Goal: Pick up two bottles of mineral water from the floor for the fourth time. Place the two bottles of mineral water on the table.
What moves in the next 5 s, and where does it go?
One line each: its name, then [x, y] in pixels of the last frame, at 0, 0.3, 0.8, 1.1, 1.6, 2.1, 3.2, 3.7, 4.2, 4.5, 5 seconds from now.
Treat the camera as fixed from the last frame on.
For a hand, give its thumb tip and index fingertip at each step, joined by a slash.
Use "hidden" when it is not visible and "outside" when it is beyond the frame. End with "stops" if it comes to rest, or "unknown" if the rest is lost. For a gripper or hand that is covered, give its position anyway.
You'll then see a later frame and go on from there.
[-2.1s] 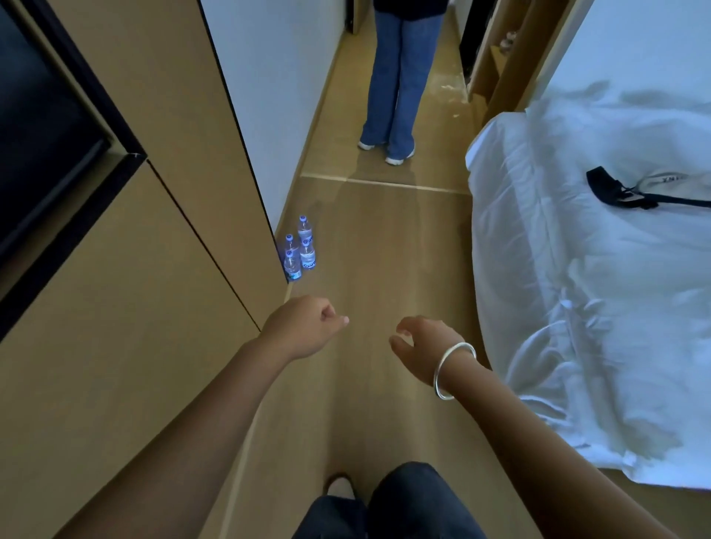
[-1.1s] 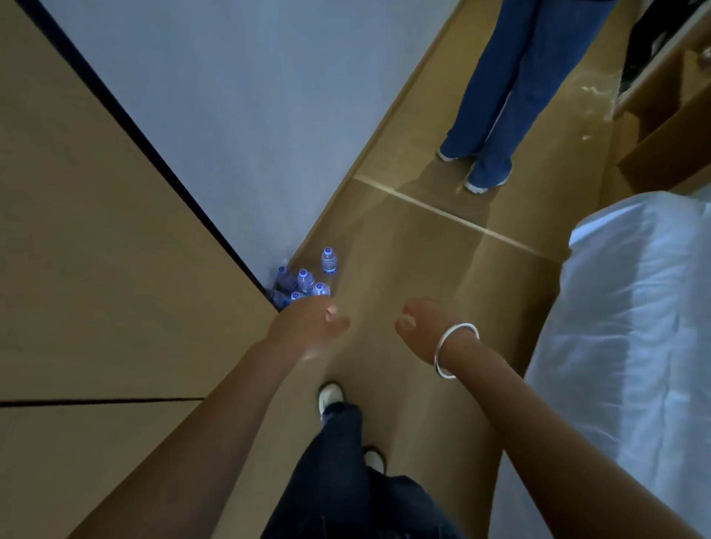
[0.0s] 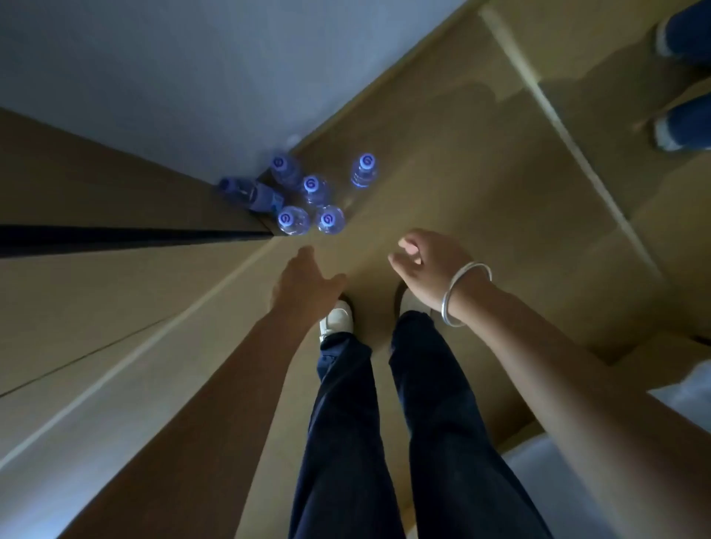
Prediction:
clear water bottle with blue cap: [330, 220] [330, 220] [330, 220] [331, 220] [329, 220] [310, 250] outside hidden hidden hidden hidden
clear water bottle with blue cap: [363, 171] [363, 171] [363, 171] [364, 168] [364, 171] [352, 223] hidden hidden hidden hidden hidden
left hand: [343, 272]/[308, 244] [344, 257]/[310, 241] [351, 234]/[314, 213] [349, 229]/[320, 208] [344, 227]/[323, 210] [329, 256]/[302, 239] unknown
right hand: [391, 248]/[397, 242] [374, 228]/[379, 221] [356, 195]/[377, 173] [353, 178]/[378, 151] [350, 178]/[362, 160] [350, 243]/[350, 215] unknown

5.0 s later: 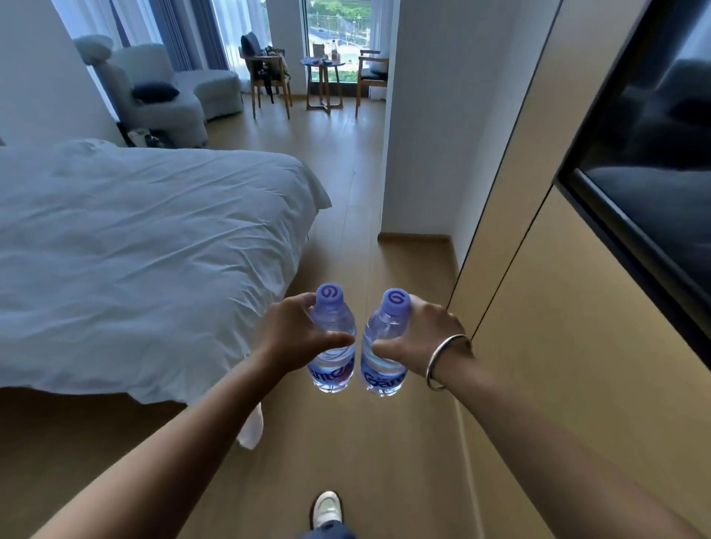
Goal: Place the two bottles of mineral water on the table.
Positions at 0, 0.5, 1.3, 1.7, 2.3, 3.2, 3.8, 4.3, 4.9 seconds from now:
clear water bottle with blue cap: [331, 339] [320, 239] [347, 174] [339, 150] [323, 121] [326, 93] [329, 80] [348, 73] [366, 67]
clear water bottle with blue cap: [387, 342] [369, 228] [384, 157] [368, 137] [347, 106] [343, 81] [343, 71] [359, 64] [374, 59]
left hand: [352, 336]/[334, 311] [332, 210]/[322, 199] [364, 139]/[354, 137] [350, 117]/[343, 115] [328, 88]/[323, 87] [329, 63]/[325, 65] [329, 53]/[327, 54] [348, 47]/[346, 49] [364, 41]/[364, 42]
right hand: [370, 339]/[389, 320] [352, 211]/[367, 200] [377, 139]/[387, 131] [361, 119]/[368, 114] [340, 89]/[346, 86] [337, 66]/[342, 62] [337, 56]/[342, 56] [354, 49]/[358, 50] [368, 45]/[372, 45]

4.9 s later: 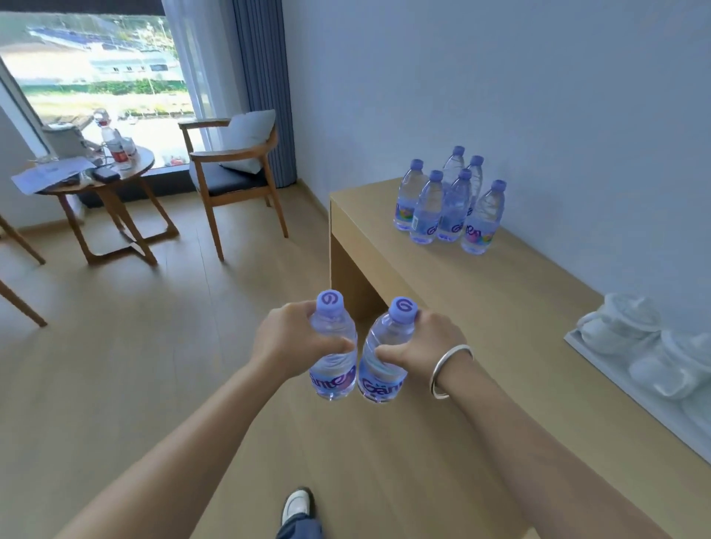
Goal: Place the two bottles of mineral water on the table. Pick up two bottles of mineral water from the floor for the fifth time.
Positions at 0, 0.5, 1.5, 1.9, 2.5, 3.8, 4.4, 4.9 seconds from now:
clear water bottle with blue cap: [332, 347] [358, 278] [419, 259] [427, 260] [427, 260] hidden hidden hidden
clear water bottle with blue cap: [388, 350] [404, 280] [455, 248] [455, 250] [455, 250] hidden hidden hidden
left hand: [352, 342]/[338, 328] [359, 246]/[349, 241] [424, 216]/[426, 207] [404, 231]/[413, 202] [393, 378]/[449, 382] unknown
right hand: [379, 349]/[394, 338] [390, 256]/[408, 255] [446, 216]/[462, 212] [427, 250]/[461, 256] [386, 424]/[413, 478] unknown

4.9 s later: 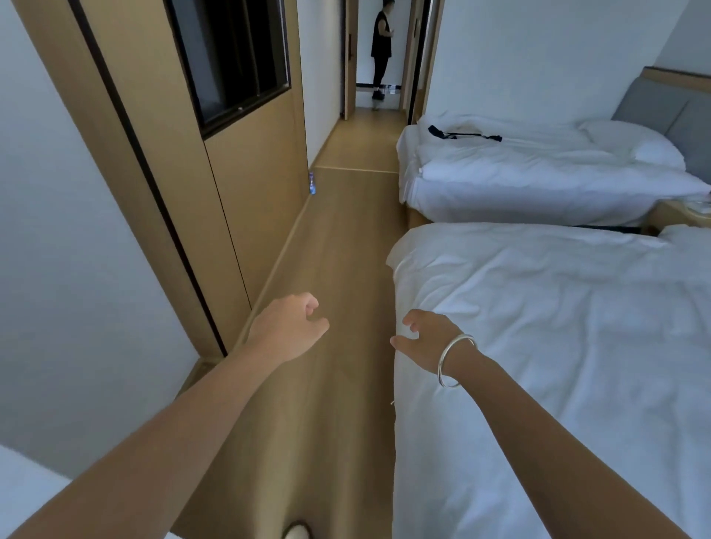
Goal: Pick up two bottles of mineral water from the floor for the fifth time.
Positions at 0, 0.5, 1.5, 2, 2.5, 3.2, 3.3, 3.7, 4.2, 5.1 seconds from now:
left hand: [324, 316]/[319, 301] [309, 200]/[306, 195] [333, 141]/[329, 142] [327, 122]/[324, 123] [326, 118]/[323, 119] [334, 115]/[331, 113] [334, 116]/[332, 113] [329, 109]/[329, 111] [323, 109]/[321, 108] [323, 130]/[316, 135]
right hand: [391, 332]/[402, 317] [351, 220]/[360, 219] [354, 149]/[358, 150] [346, 128]/[351, 130] [341, 122]/[345, 124] [350, 107]/[352, 115] [349, 105]/[350, 115] [339, 102]/[343, 104] [327, 103]/[331, 104] [326, 122]/[323, 126]

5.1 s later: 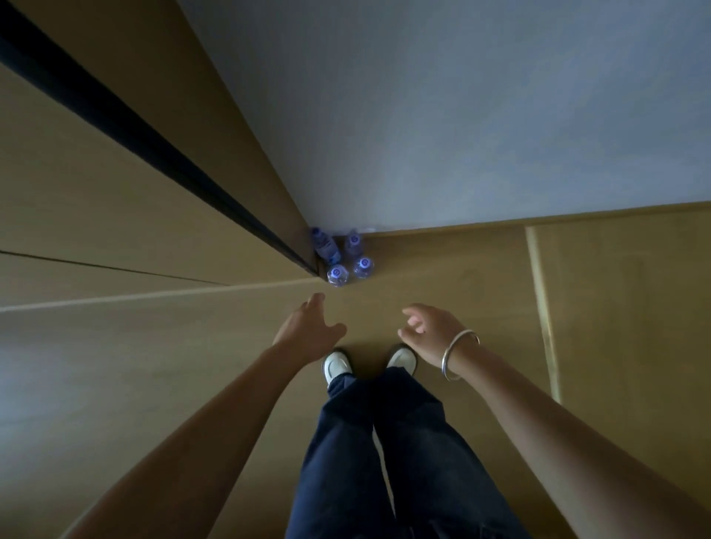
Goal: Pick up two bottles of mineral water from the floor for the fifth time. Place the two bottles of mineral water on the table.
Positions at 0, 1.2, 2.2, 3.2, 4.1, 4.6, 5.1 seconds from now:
clear water bottle with blue cap: [338, 275] [338, 274] [295, 324] outside hidden hidden hidden
clear water bottle with blue cap: [363, 267] [363, 267] [327, 315] outside hidden hidden hidden
left hand: [341, 324]/[320, 293] [348, 285]/[333, 267] [309, 335]/[293, 316] outside unknown
right hand: [399, 327]/[401, 306] [356, 280]/[367, 261] [326, 329]/[320, 300] outside unknown

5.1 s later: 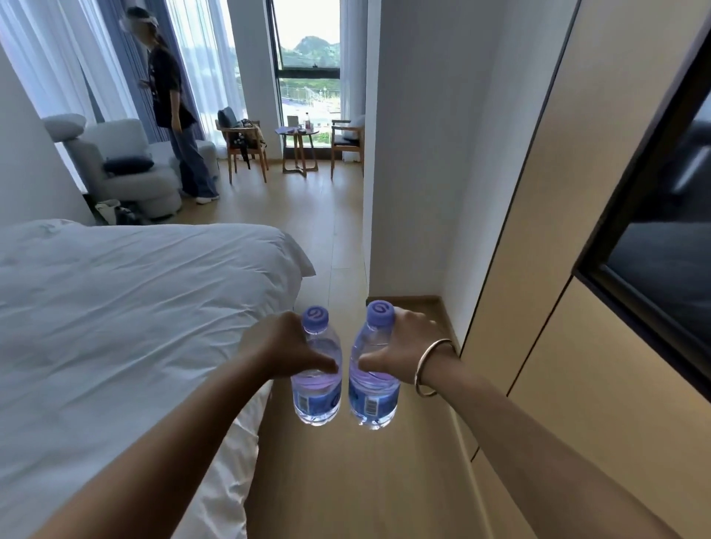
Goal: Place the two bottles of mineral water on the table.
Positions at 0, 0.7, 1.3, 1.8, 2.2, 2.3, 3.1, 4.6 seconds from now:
clear water bottle with blue cap: [317, 367] [364, 231] [342, 184] [336, 162] [331, 147] [329, 147] [302, 133] [354, 119]
clear water bottle with blue cap: [374, 366] [396, 227] [365, 185] [352, 164] [346, 145] [342, 145] [314, 133] [361, 119]
left hand: [338, 362]/[303, 353] [374, 229]/[355, 224] [350, 185]/[337, 178] [343, 161]/[330, 159] [336, 147]/[324, 144] [333, 146]/[323, 144] [306, 133]/[298, 131] [356, 119]/[354, 118]
right hand: [357, 355]/[370, 337] [387, 221]/[395, 213] [357, 180]/[363, 177] [346, 160]/[352, 157] [340, 142]/[346, 140] [336, 141]/[342, 140] [310, 131]/[315, 129] [359, 117]/[363, 118]

